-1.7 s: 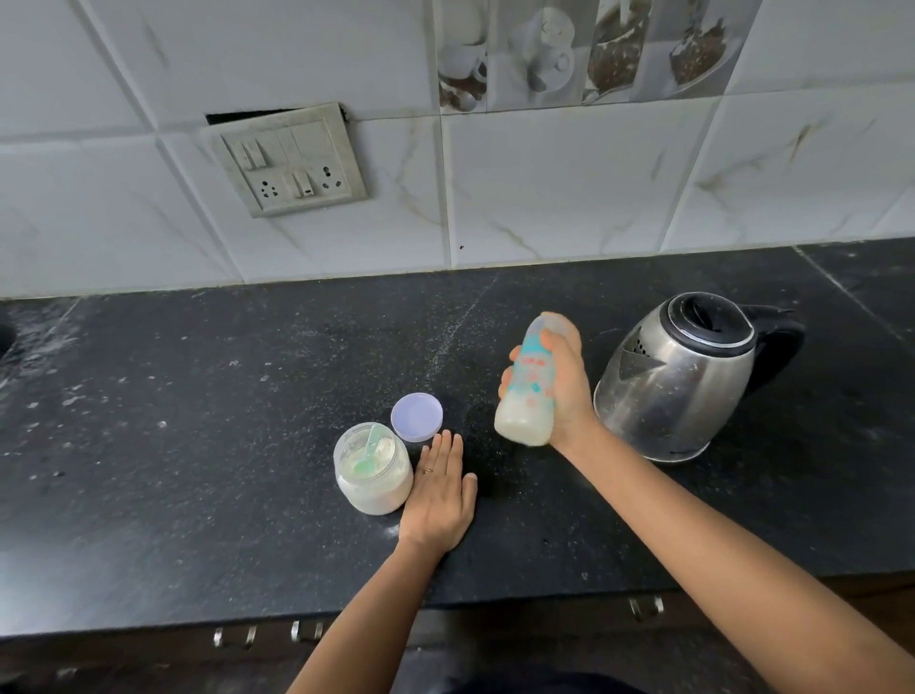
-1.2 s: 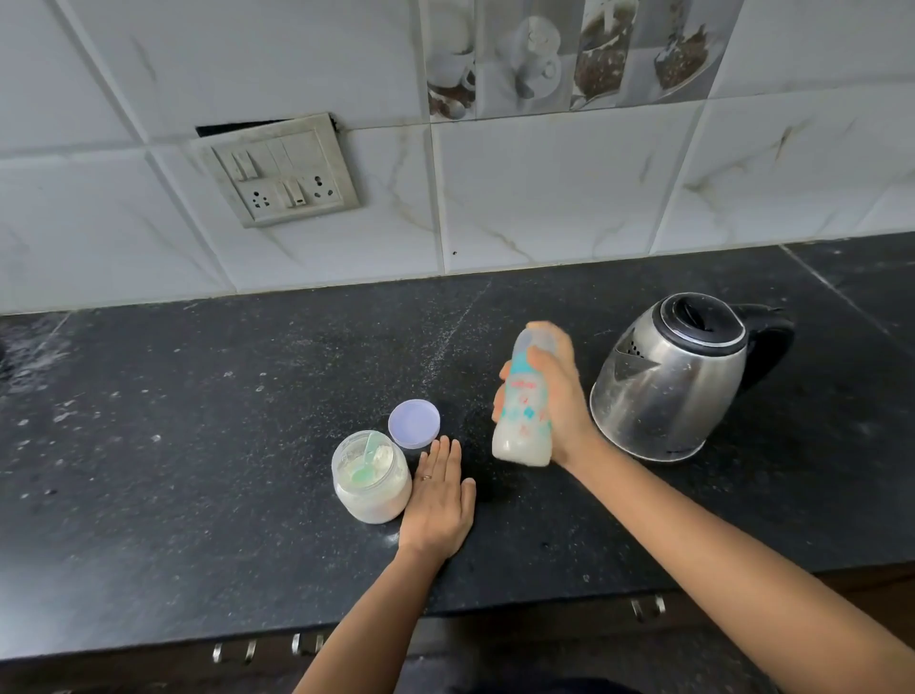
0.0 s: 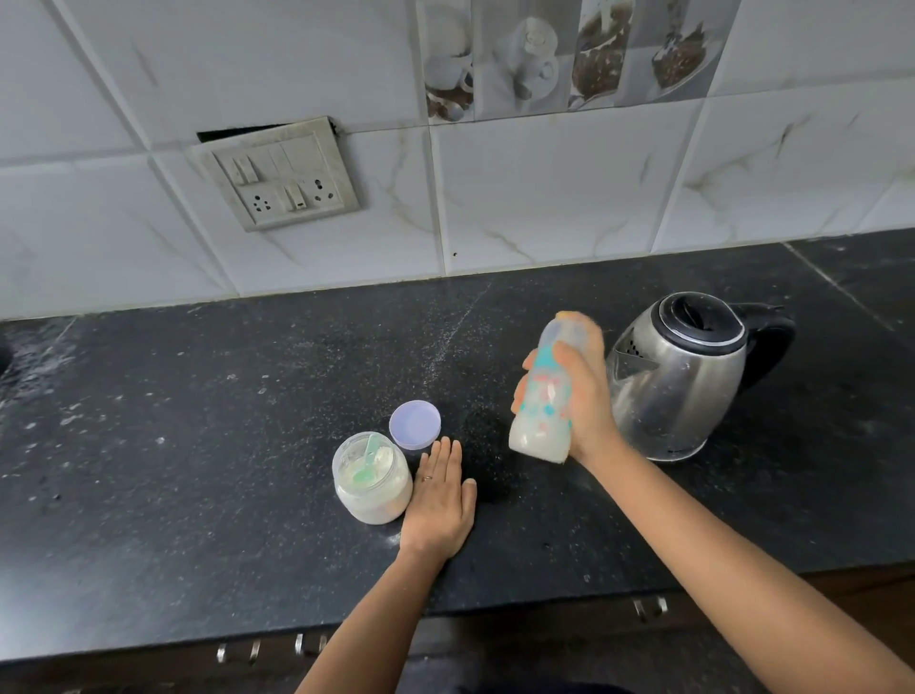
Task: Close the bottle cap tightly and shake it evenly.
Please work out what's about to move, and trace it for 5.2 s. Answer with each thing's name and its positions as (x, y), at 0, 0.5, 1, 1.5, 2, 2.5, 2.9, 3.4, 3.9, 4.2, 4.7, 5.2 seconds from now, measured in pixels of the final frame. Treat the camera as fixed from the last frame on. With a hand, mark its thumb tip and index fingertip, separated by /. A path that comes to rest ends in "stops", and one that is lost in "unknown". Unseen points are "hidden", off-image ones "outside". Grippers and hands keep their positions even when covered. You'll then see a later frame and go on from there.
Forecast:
baby bottle with teal collar and clear cap: (549, 392) (526, 408) (545, 371) (533, 388) (533, 380) (529, 381) (529, 376) (527, 412) (530, 423) (531, 417) (536, 387) (524, 428)
right hand: (548, 344)/(546, 331) (519, 362)/(523, 325) (549, 326)/(548, 313) (525, 341)/(530, 308) (535, 333)/(536, 310) (529, 335)/(535, 307) (532, 329)/(540, 306) (520, 366)/(530, 332) (524, 372)/(527, 339) (531, 366)/(536, 336) (533, 342)/(540, 320) (514, 379)/(516, 347)

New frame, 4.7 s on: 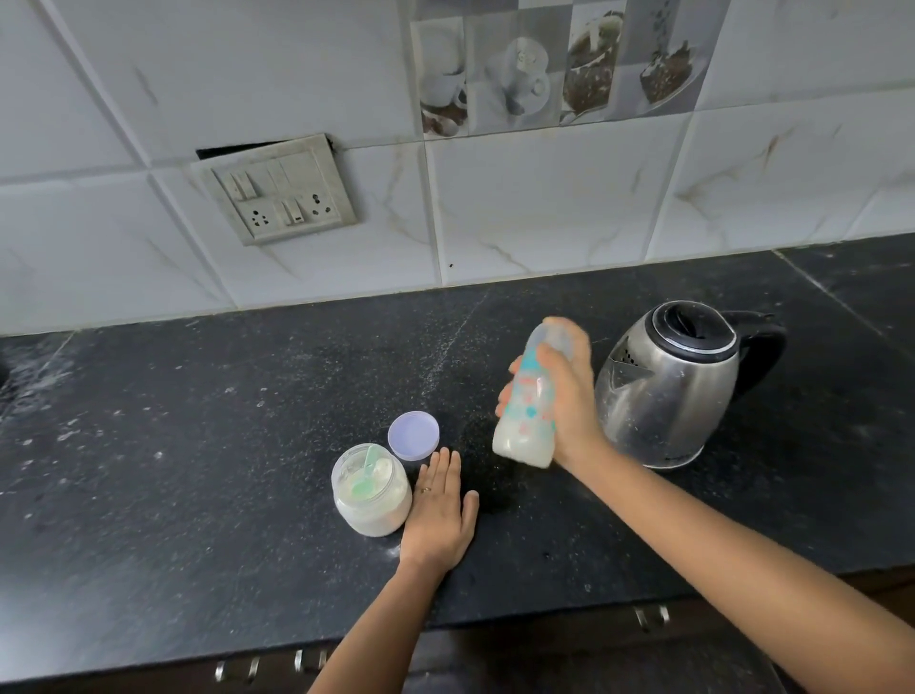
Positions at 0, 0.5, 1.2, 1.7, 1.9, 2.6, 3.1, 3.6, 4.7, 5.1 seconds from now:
baby bottle with teal collar and clear cap: (533, 398) (523, 439) (527, 442) (557, 369) (534, 418) (532, 421) (524, 423) (529, 428) (523, 406) (509, 441)
right hand: (529, 353)/(535, 331) (511, 390)/(512, 359) (520, 393)/(518, 360) (562, 322)/(547, 318) (528, 369)/(523, 346) (531, 369)/(521, 360) (524, 371)/(515, 364) (529, 381)/(520, 371) (523, 359)/(527, 332) (506, 390)/(508, 362)

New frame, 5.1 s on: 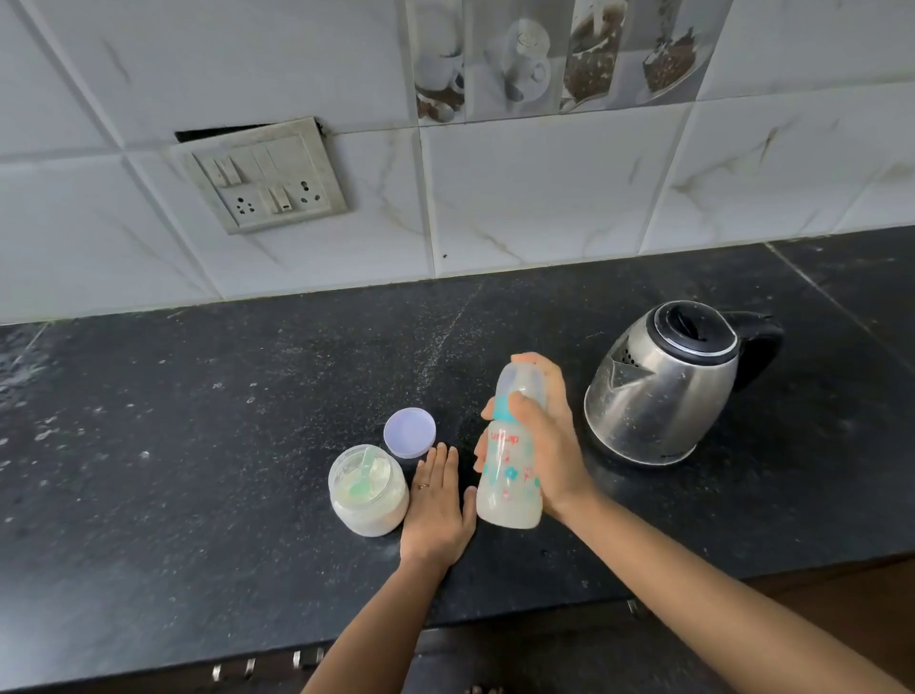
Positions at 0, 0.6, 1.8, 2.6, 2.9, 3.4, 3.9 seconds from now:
baby bottle with teal collar and clear cap: (513, 446) (516, 428) (525, 395) (526, 416) (528, 418) (499, 440) (509, 413)
right hand: (511, 396)/(511, 365) (521, 371)/(516, 363) (527, 347)/(516, 363) (516, 376)/(512, 386) (531, 374)/(523, 382) (494, 390)/(494, 379) (506, 370)/(504, 377)

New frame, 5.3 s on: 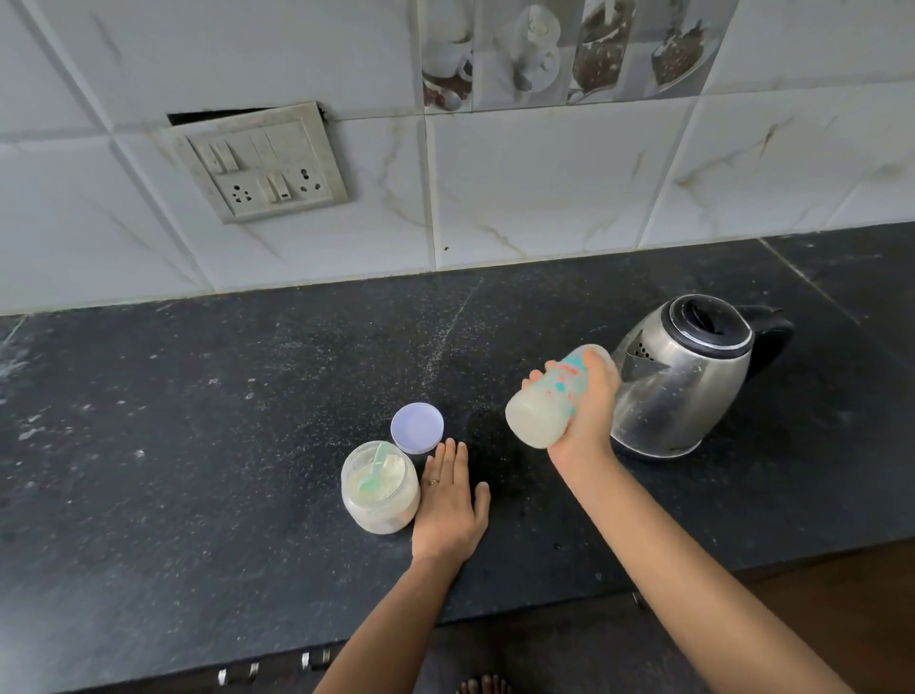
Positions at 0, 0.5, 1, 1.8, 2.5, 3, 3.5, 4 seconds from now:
baby bottle with teal collar and clear cap: (556, 396) (526, 448) (537, 419) (555, 417) (551, 420) (583, 400) (552, 416) (551, 430)
right hand: (562, 352)/(552, 365) (510, 398)/(502, 375) (544, 370)/(524, 381) (559, 365)/(541, 377) (560, 365)/(541, 363) (589, 350)/(546, 361) (552, 370)/(510, 370) (535, 383)/(516, 369)

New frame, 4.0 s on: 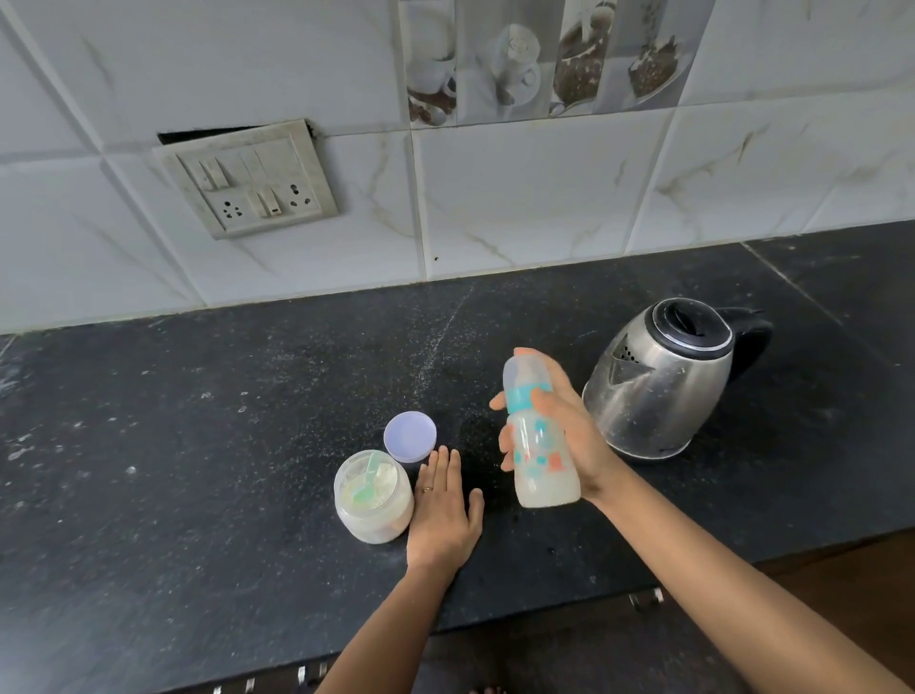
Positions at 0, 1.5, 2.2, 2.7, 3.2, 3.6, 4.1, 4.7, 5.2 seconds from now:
baby bottle with teal collar and clear cap: (539, 434) (524, 442) (528, 430) (529, 413) (533, 404) (533, 405) (530, 413) (522, 425) (524, 405)
right hand: (521, 387)/(504, 375) (507, 399)/(500, 372) (518, 392)/(519, 359) (531, 370)/(521, 357) (536, 366)/(525, 352) (540, 365)/(525, 356) (530, 374)/(520, 345) (515, 387)/(510, 345) (526, 363)/(525, 347)

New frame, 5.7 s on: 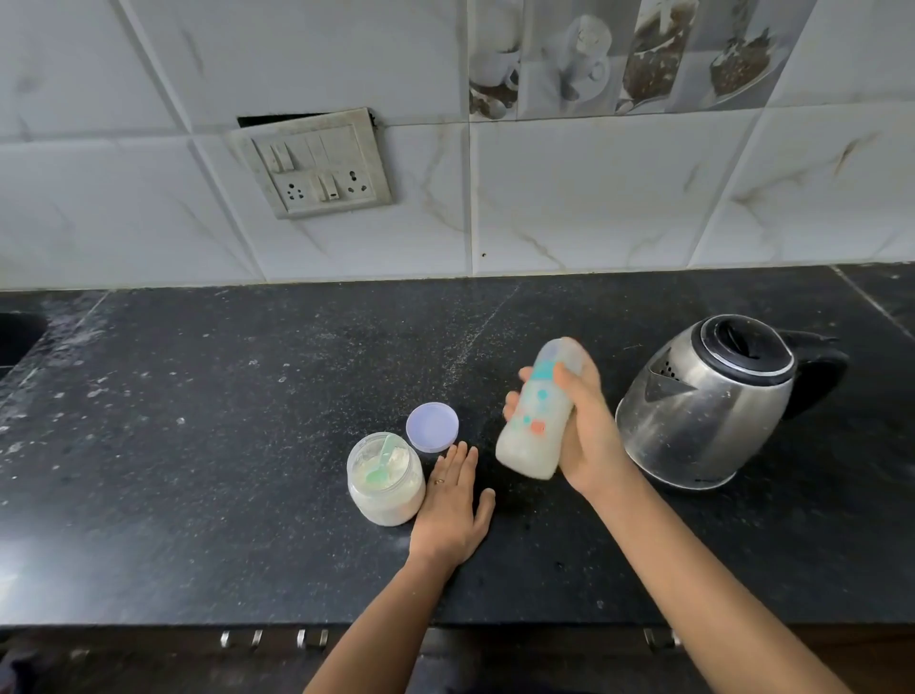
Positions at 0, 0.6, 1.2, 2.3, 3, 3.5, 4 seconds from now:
baby bottle with teal collar and clear cap: (542, 411) (564, 412) (563, 414) (562, 411) (559, 389) (555, 398) (557, 403)
right hand: (544, 365)/(545, 345) (573, 382)/(523, 362) (556, 369)/(524, 344) (554, 363)/(532, 345) (554, 363)/(553, 331) (555, 370)/(540, 339) (551, 365)/(531, 345)

